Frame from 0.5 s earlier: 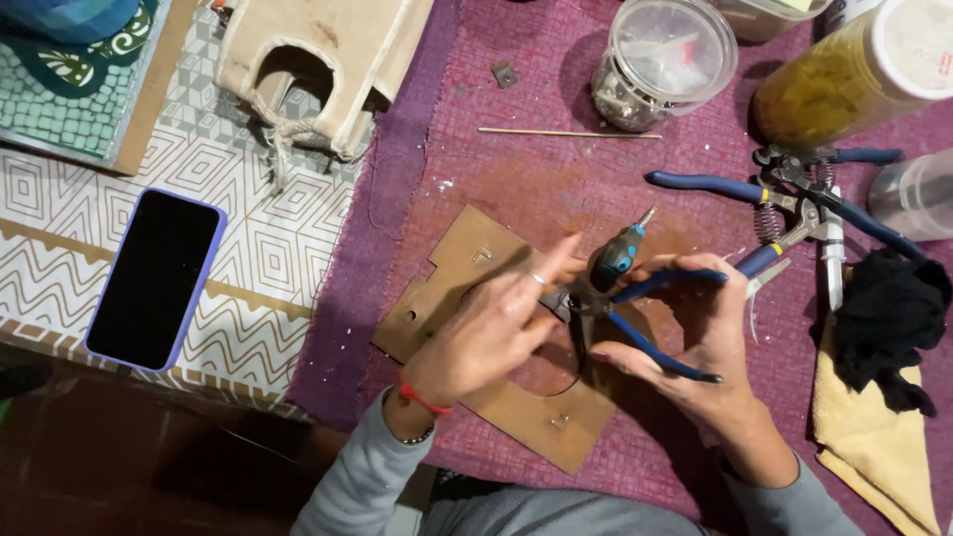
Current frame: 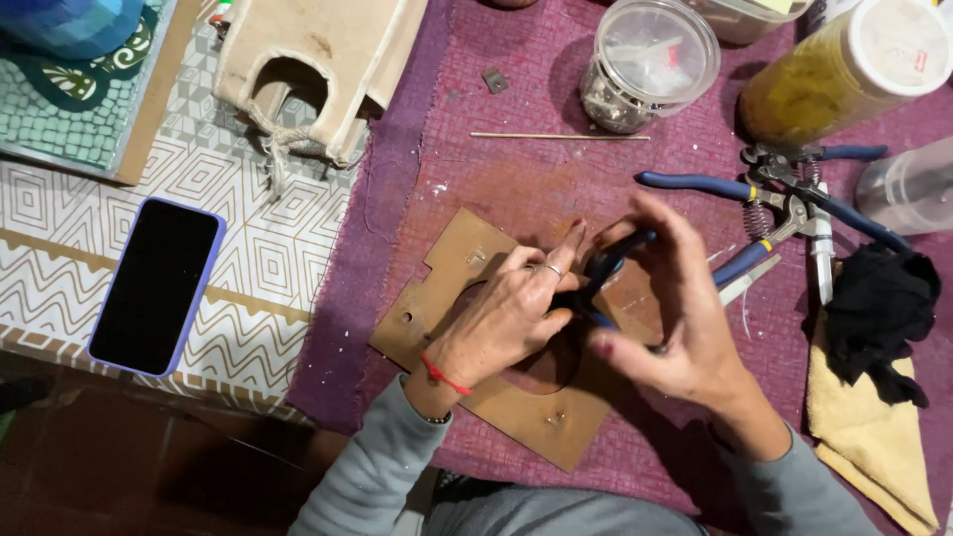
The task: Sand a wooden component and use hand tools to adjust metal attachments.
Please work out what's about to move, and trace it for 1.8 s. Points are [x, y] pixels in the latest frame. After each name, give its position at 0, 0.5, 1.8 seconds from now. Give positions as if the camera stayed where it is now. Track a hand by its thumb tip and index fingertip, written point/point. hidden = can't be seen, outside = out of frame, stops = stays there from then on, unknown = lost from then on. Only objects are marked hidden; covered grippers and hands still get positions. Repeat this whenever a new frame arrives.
blue-handled cutting pliers: [593, 292] [602, 305] [565, 293]
left hand: [555, 311]/[579, 222] [500, 311]/[518, 225] [470, 310]/[449, 217]
right hand: [595, 330]/[638, 200] [654, 312]/[679, 258] [606, 302]/[630, 270]

